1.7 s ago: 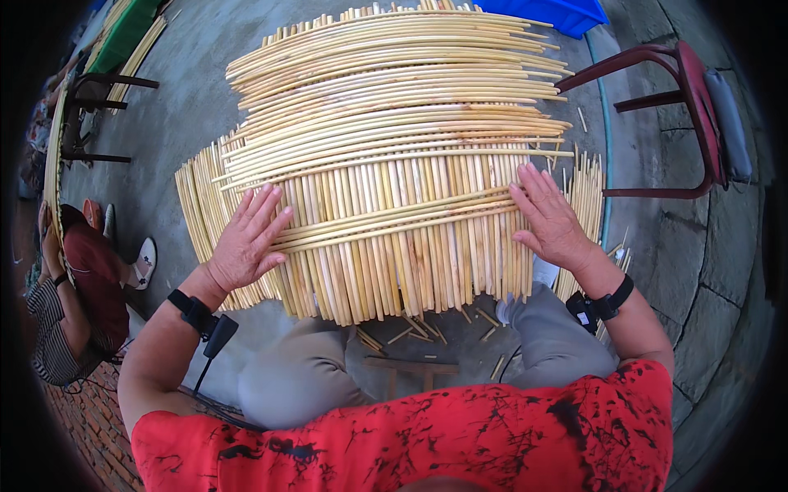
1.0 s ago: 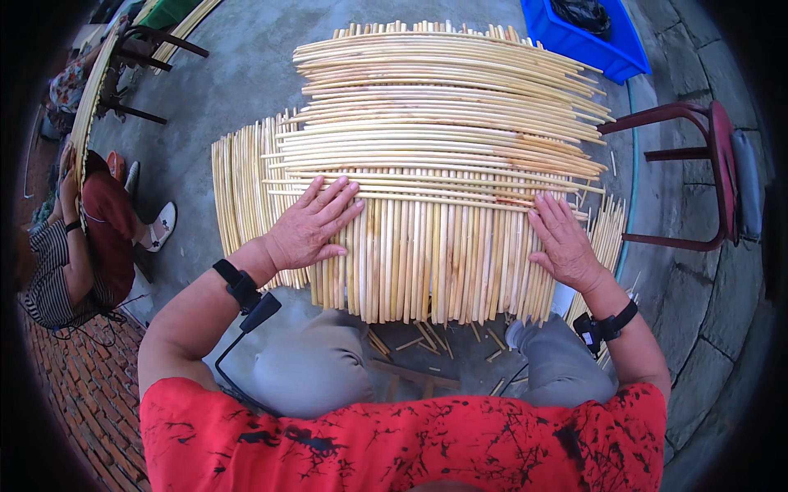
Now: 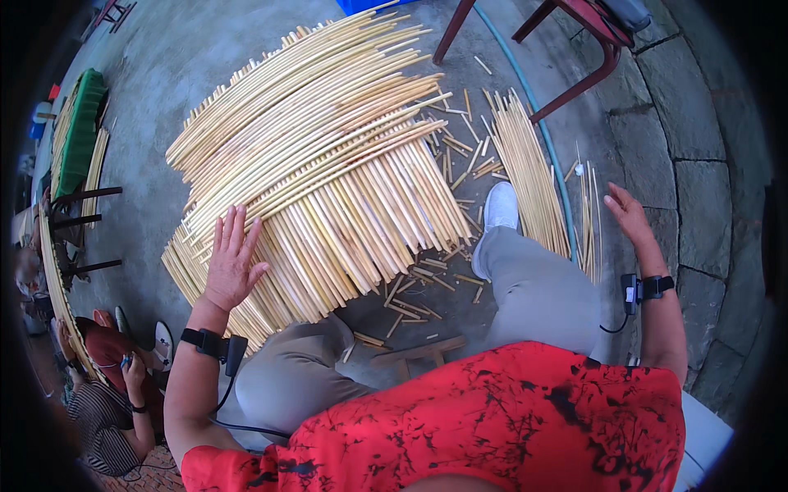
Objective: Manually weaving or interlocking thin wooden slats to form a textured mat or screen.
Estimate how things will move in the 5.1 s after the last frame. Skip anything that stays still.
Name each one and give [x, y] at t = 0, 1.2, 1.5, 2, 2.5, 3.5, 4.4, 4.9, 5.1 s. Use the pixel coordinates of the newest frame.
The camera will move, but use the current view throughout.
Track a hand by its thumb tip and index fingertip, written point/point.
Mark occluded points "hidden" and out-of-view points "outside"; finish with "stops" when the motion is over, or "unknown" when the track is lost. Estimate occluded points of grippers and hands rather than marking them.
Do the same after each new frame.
larger bundle of long wooden slats: hidden [518, 161] [539, 177] [564, 153] [327, 248] [304, 246] [338, 233] [344, 216] [342, 215]
left hand: [271, 266]/[254, 220] [364, 341]/[348, 310] [359, 359]/[339, 317] [221, 381]/[178, 343] [212, 330]/[180, 309] [199, 299]/[195, 279] [223, 310]/[194, 294] [295, 293]/[269, 252] [294, 287]/[270, 246]
right hand: [607, 187]/[611, 172] [519, 209]/[525, 202] [545, 233]/[551, 227] [596, 249]/[604, 242] [442, 216]/[439, 200] [365, 234]/[339, 214] [474, 171]/[477, 123] [461, 141]/[461, 124] [452, 139]/[462, 108]

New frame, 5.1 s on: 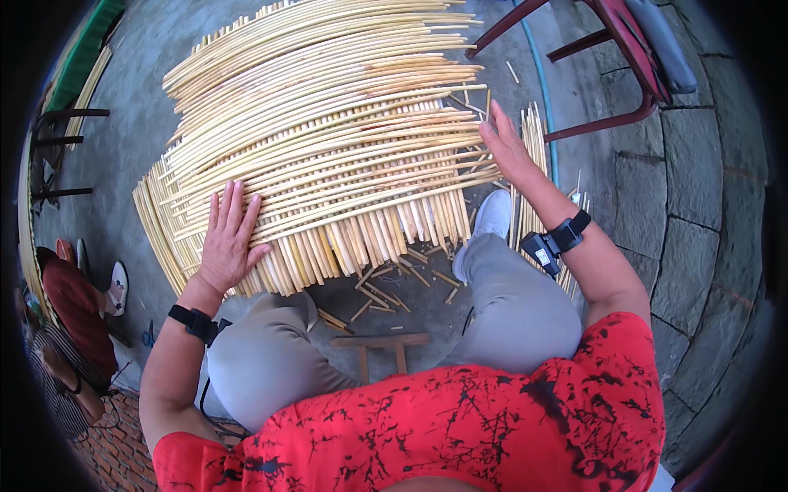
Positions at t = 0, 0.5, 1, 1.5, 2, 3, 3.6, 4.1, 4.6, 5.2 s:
larger bundle of long wooden slats: [345, 176] [335, 172] [326, 176] [327, 172] [329, 178] [331, 166] [323, 174] [324, 178] [321, 180] [329, 176]
left hand: [271, 246]/[255, 194] [283, 233]/[267, 177] unknown
right hand: [478, 127]/[491, 102] [429, 192]/[413, 135] [409, 195]/[405, 131] [399, 187]/[400, 126] [403, 189]/[400, 131] [390, 171]/[392, 116] [405, 137]/[398, 114] [431, 108]/[431, 103] stops

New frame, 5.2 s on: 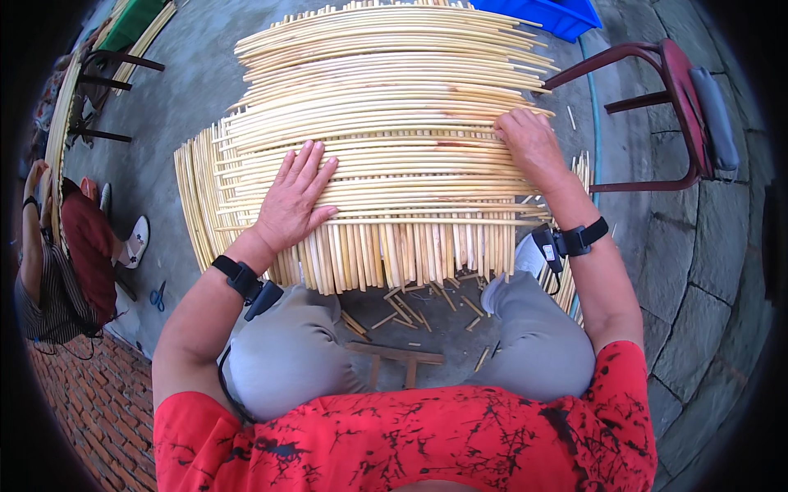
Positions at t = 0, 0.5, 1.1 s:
single long pale wooden slat: [376, 129] [385, 117] [385, 101]
right hand: [500, 135]/[503, 129] [523, 125]/[524, 122] [553, 140]/[555, 137]

